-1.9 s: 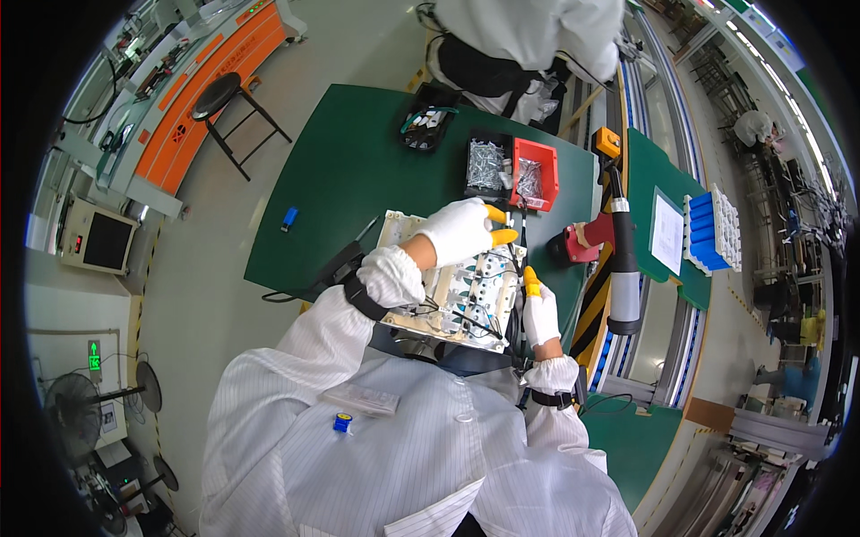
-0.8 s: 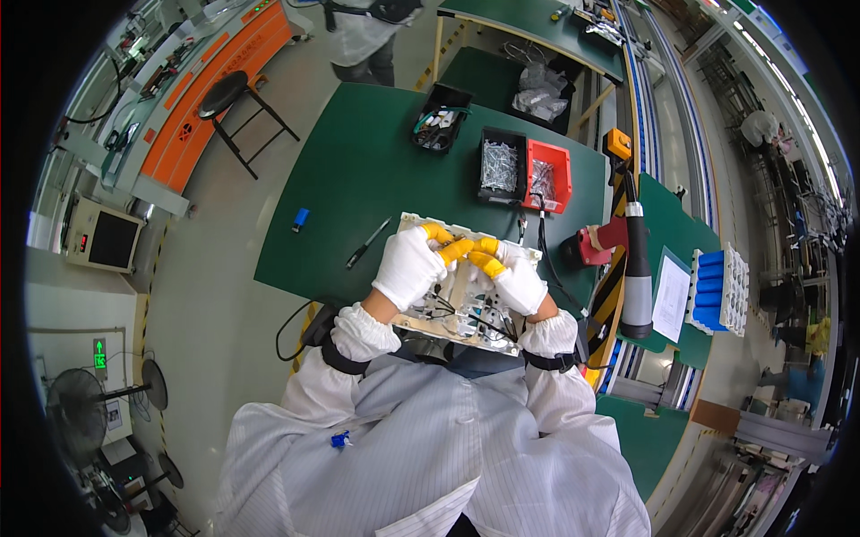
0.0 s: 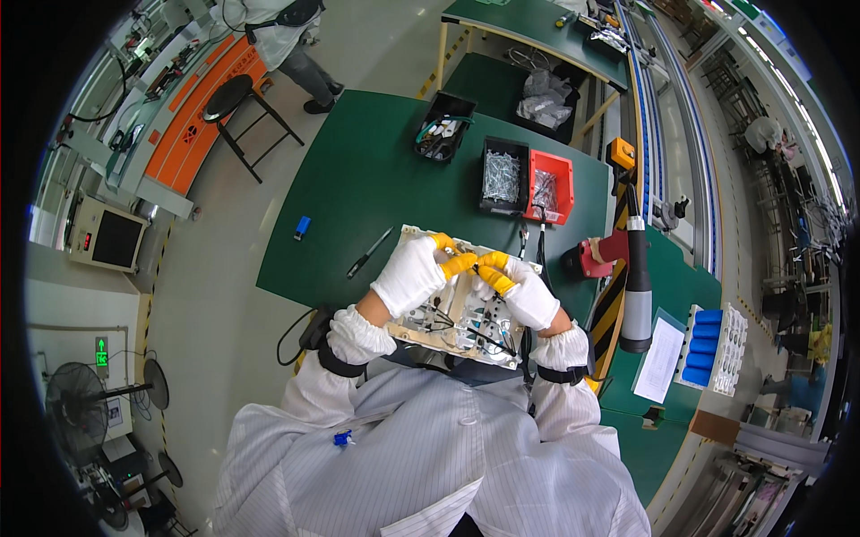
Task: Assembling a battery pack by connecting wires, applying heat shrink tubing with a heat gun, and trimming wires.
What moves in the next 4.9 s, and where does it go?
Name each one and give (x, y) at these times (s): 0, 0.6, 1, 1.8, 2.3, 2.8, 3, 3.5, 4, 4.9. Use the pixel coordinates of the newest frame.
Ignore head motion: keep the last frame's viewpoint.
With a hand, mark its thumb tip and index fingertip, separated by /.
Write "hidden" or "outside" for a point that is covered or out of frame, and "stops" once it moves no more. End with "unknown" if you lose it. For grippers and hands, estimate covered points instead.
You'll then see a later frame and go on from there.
black wire with metal terminal: (481, 263) (477, 247) (471, 246) (470, 254) (471, 256) (469, 262) (469, 259) (470, 265) (469, 262) (473, 251)
left hand: (466, 265)/(452, 256) (467, 257)/(457, 233) (462, 248)/(451, 231) (441, 256)/(438, 251) (457, 267)/(443, 250) (439, 265)/(446, 272) (444, 264)/(447, 265) (452, 266)/(450, 250) (451, 268)/(444, 257) (451, 245)/(452, 243)
right hand: (484, 273)/(473, 272) (484, 259)/(483, 249) (480, 263)/(480, 252) (481, 270)/(476, 261) (484, 268)/(478, 258) (482, 273)/(475, 265) (483, 271)/(476, 263) (485, 275)/(476, 269) (484, 272)/(475, 266) (497, 247)/(489, 241)

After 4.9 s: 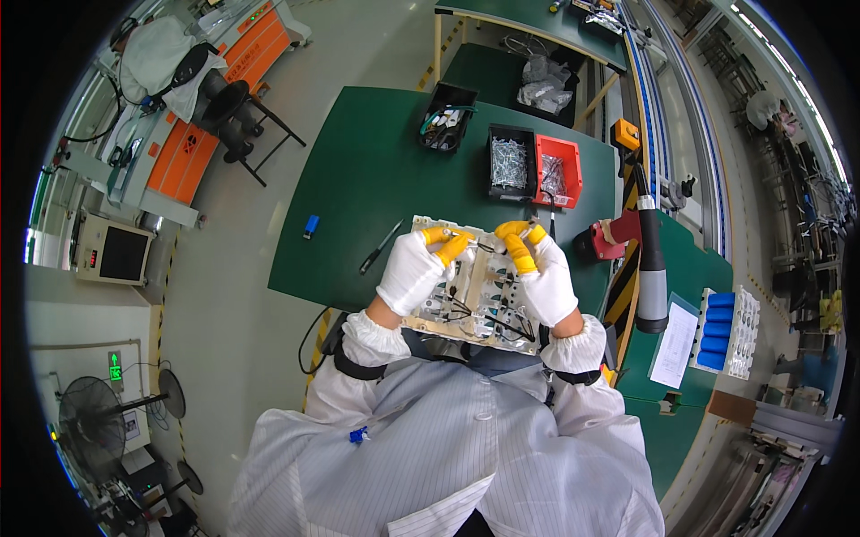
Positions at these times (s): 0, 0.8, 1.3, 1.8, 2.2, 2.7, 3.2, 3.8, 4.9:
black wire with metal terminal: (484, 247) (479, 247) (473, 243) (462, 251) (462, 246) (456, 248) (455, 243) (451, 237) (463, 250)
left hand: (461, 242)/(461, 239) (448, 248)/(454, 254) (438, 241)/(448, 248) (440, 254)/(446, 259) (446, 257)/(449, 264) (445, 257)/(447, 261) (439, 238)/(445, 250) (429, 236)/(437, 248) (458, 306)/(442, 304)
right hand: (508, 242)/(500, 236) (480, 259)/(479, 248) (477, 259)/(475, 248) (479, 263)/(474, 246) (470, 255)/(476, 247) (471, 261)/(471, 251) (478, 253)/(469, 246) (469, 255)/(465, 242) (468, 264)/(474, 255)

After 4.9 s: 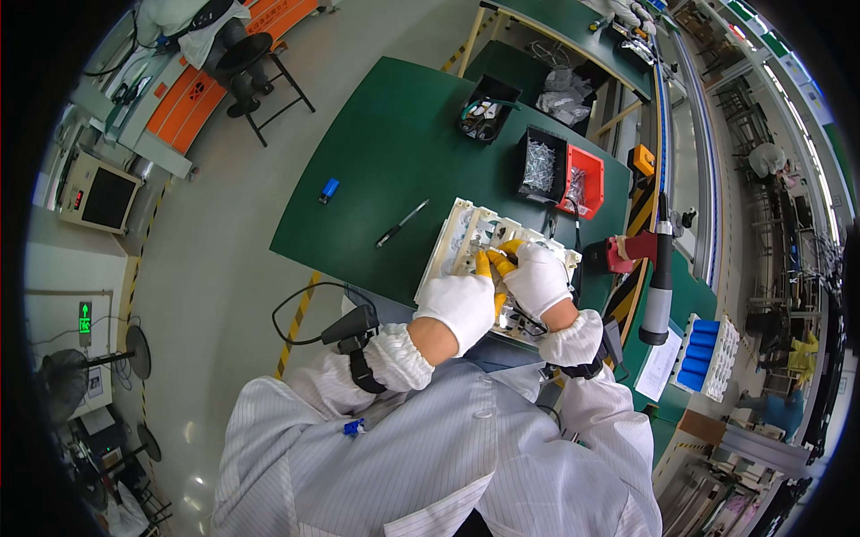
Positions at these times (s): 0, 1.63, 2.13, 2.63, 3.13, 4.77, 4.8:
left hand: (491, 303)/(473, 298) (491, 301)/(480, 292) (503, 231)/(486, 225) (534, 175)/(531, 173) (539, 158)/(535, 150) (470, 252)/(466, 243) (470, 253)/(467, 243)
right hand: (500, 264)/(505, 256) (496, 249)/(509, 244) (491, 251)/(505, 252) (484, 260)/(487, 253) (480, 259)/(485, 254) (490, 257)/(504, 254) (490, 258)/(504, 254)

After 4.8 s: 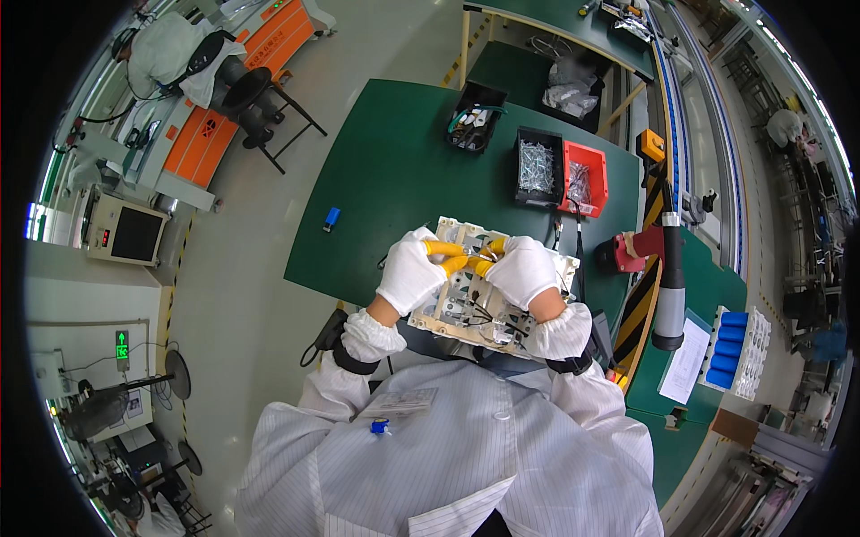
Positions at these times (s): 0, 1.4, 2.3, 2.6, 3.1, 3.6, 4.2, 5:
red and grey electric screwdriver: (665, 252) (665, 252) (695, 217) (682, 216) (593, 269) (551, 229) hidden hidden
black wire with metal terminal: (482, 256) (481, 255) (496, 267) stops
left hand: (459, 262)/(455, 252) (452, 261)/(453, 251) (475, 285)/(461, 284) (472, 286)/(461, 284) (474, 289)/(464, 284) (472, 286)/(468, 291) (472, 248)/(454, 230) (485, 253)/(476, 238)
right hand: (482, 265)/(498, 260) (482, 262)/(498, 259) (674, 209)/(668, 208) (661, 204)/(655, 193) (559, 287)/(551, 279) (496, 243)/(497, 253) (267, 466)/(279, 470) (250, 428)/(259, 435)

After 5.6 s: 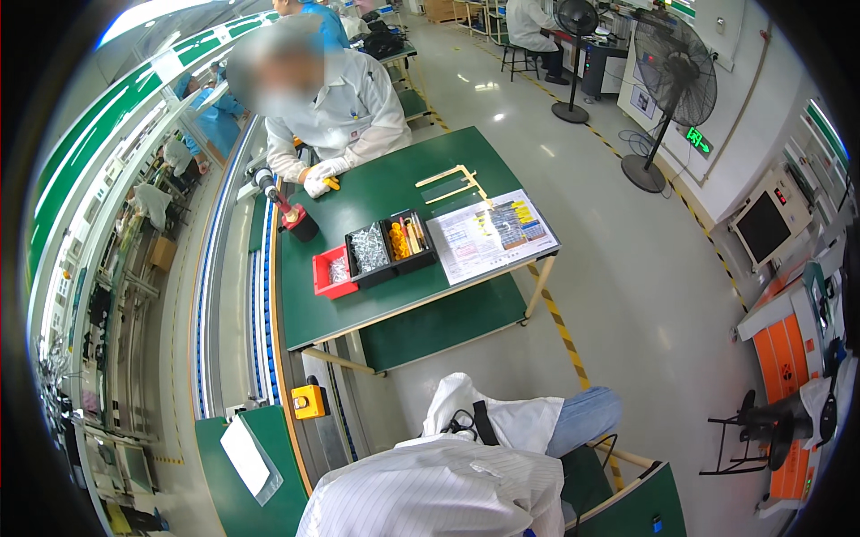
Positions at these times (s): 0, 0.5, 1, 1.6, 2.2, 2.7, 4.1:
right hand: (651, 363)/(641, 362) (669, 373)/(662, 370) (679, 519)/(678, 513) outside outside outside outside

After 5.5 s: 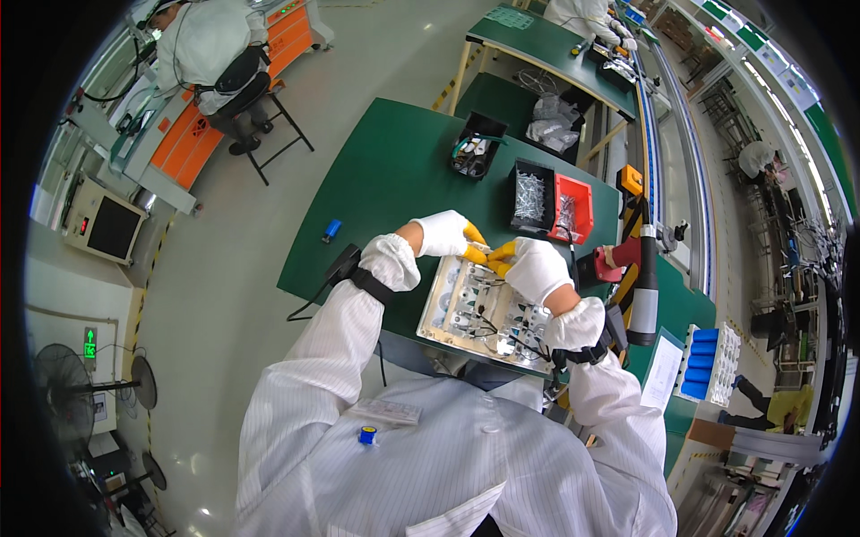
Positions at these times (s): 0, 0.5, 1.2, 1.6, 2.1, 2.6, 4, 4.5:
left hand: (479, 259)/(478, 248) (475, 256)/(479, 247) (477, 256)/(477, 247) (534, 204)/(531, 198) (521, 208)/(519, 205) (522, 206)/(520, 203) (528, 204)/(524, 201) (492, 238)/(490, 231)
right hand: (500, 265)/(504, 258) (490, 272)/(490, 266) (486, 271)/(490, 263) (474, 276)/(478, 271) (473, 275)/(478, 271) (473, 273)/(478, 267) (475, 271)/(481, 266) (482, 268)/(488, 266)

